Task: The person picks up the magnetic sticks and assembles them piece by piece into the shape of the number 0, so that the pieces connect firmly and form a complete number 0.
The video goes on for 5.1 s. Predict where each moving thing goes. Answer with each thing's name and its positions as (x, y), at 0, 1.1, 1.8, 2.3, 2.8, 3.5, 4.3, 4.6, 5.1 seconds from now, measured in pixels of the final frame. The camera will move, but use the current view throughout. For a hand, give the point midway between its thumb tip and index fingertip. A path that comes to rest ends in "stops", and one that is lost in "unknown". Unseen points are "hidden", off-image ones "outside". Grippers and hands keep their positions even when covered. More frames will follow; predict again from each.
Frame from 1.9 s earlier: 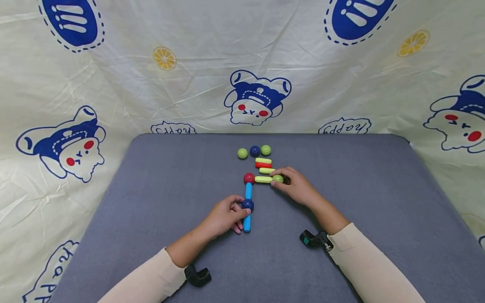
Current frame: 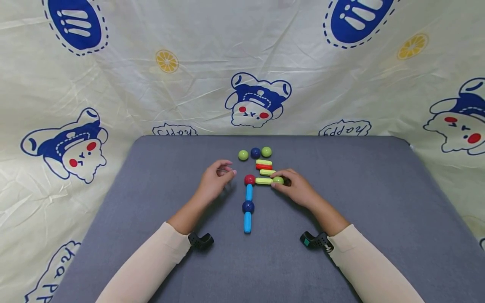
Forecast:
green magnetic ball: (243, 155) (244, 155) (240, 163) (237, 166) (236, 172) (239, 194) (244, 229) (245, 240) (246, 241)
left hand: (243, 167) (254, 155) (252, 161) (248, 165) (247, 172) (249, 194) (255, 228) (257, 239) (257, 240)

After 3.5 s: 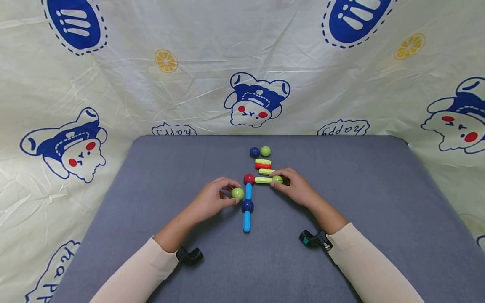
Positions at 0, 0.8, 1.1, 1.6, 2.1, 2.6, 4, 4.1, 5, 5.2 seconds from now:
green magnetic ball: (238, 194) (244, 228) (244, 238) (245, 239) (246, 238) (247, 239) (247, 241) (247, 241) (246, 238) (246, 236)
yellow-green magnetic stick: (266, 171) (266, 171) (266, 171) (266, 171) (266, 171) (266, 171) (266, 171) (266, 171) (272, 167) (275, 167)
left hand: (249, 194) (254, 227) (256, 237) (256, 239) (258, 237) (258, 239) (258, 240) (258, 240) (258, 237) (258, 234)
right hand: (278, 179) (278, 179) (278, 179) (278, 179) (278, 179) (279, 176) (277, 170) (277, 171) (283, 167) (285, 167)

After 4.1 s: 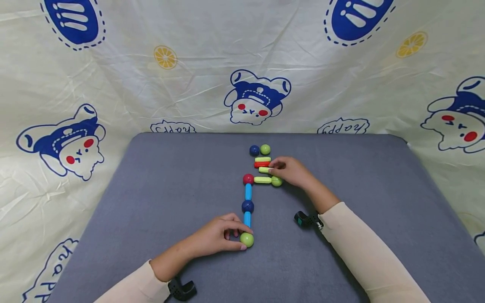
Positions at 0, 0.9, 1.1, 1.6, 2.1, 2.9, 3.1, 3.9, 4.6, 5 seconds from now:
light blue magnetic stick: (248, 221) (247, 218) (246, 216) (246, 211) stops
green magnetic ball: (247, 240) (246, 237) (246, 234) (246, 229) stops
yellow-green magnetic stick: (266, 169) (272, 166) (275, 166) (276, 183) (270, 208) (264, 226) stops
left hand: (259, 239) (258, 236) (258, 233) (257, 227) stops
right hand: (277, 169) (283, 165) (285, 166) (286, 183) (281, 208) (274, 225) (273, 227) (272, 227) (273, 224) (276, 215)

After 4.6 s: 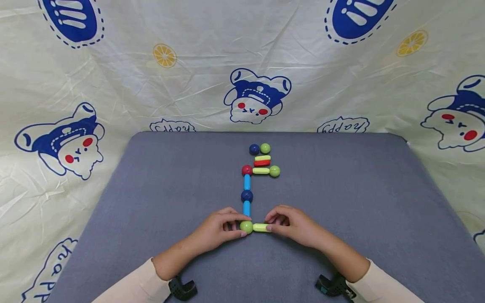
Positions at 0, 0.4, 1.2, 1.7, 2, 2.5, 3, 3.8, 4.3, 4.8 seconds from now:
right hand: (273, 223) (276, 214) (288, 174) (288, 160) (284, 155) (279, 150) (276, 148) (274, 147) (278, 143) (279, 143)

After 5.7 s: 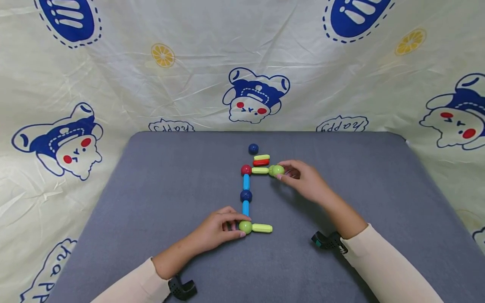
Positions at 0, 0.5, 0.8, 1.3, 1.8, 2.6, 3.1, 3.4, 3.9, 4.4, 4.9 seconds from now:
green magnetic ball: (278, 172) (276, 197) (278, 211) (279, 223) stops
left hand: (256, 226) (256, 225) (256, 226) (256, 226) (256, 226) (256, 225) (256, 223) (252, 212) (255, 183) (266, 165) (270, 165)
right hand: (285, 171) (284, 197) (285, 210) (287, 222) stops

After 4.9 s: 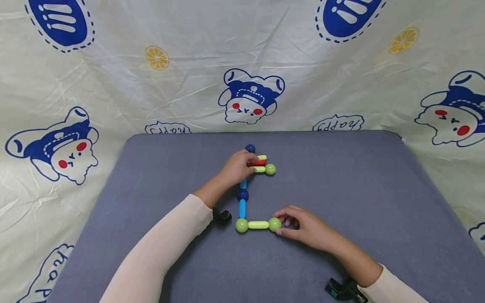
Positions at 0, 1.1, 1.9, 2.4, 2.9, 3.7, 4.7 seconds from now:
red magnetic stick: (258, 162) (261, 162) (258, 147) (263, 165) (267, 184) (272, 204) (272, 208)
left hand: (266, 165) (268, 161) (265, 148) (272, 161) (278, 180) (282, 200) (282, 203)

